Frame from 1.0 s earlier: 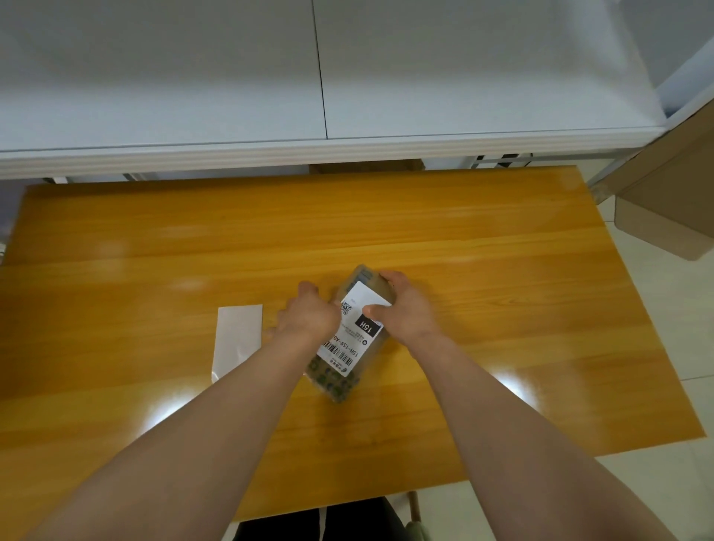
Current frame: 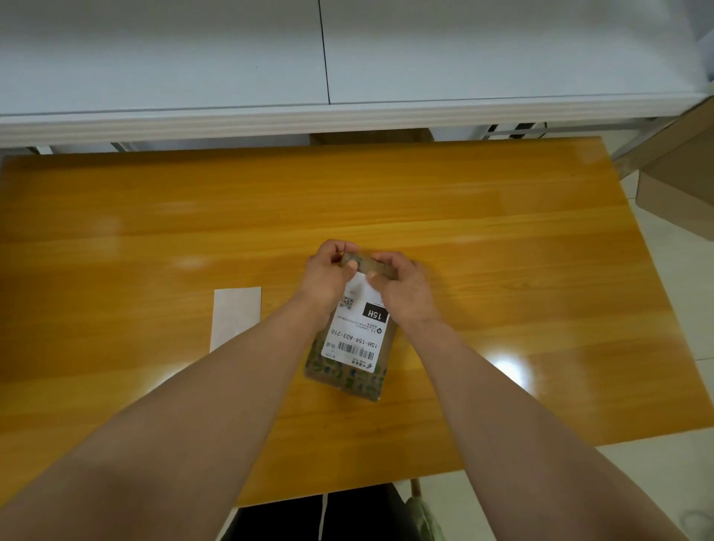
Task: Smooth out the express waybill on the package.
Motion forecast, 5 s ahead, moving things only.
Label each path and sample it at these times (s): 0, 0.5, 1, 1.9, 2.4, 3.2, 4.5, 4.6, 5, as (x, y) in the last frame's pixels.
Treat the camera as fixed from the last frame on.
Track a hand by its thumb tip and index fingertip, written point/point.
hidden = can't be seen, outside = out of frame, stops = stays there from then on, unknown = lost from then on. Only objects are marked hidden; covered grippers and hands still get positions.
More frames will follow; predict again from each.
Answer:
small cardboard package with white waybill: (356, 327) (368, 331) (374, 324) (373, 324) (379, 307) (368, 305) stops
left hand: (352, 264)/(359, 252) (365, 285)/(354, 264) (365, 292)/(359, 252) (367, 308)/(360, 257) (357, 261)/(346, 245) (367, 268)/(362, 237) (380, 294)/(363, 242) (381, 292)/(363, 243) (388, 272)/(363, 242)
right hand: (367, 272)/(371, 256) (375, 260)/(361, 258) (366, 300)/(382, 254) (371, 297)/(381, 253) (380, 255)/(383, 244) (378, 270)/(381, 258) (382, 297)/(388, 279) (380, 292)/(385, 277) (392, 284)/(384, 274)

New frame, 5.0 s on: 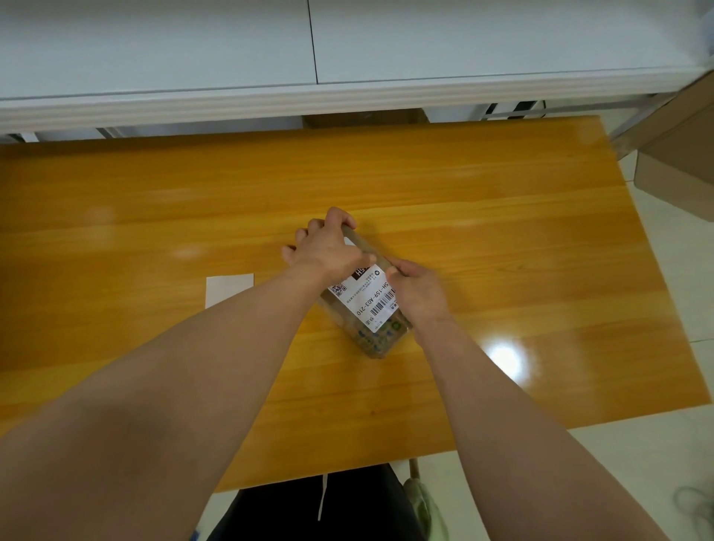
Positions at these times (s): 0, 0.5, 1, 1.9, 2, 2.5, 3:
small cardboard package with white waybill: (365, 292) (367, 295) (366, 293) (357, 303) (357, 302) (354, 304) (353, 323)
left hand: (380, 255)/(355, 225) (384, 299)/(357, 225) (376, 258)/(360, 230) (350, 271)/(323, 242) (347, 268)/(325, 243) (318, 257)/(316, 236) (280, 313)/(257, 323)
right hand: (383, 267)/(376, 258) (383, 309)/(390, 263) (398, 292)/(393, 266) (357, 300)/(363, 229) (357, 295)/(364, 233) (367, 281)/(363, 245) (381, 318)/(407, 272)

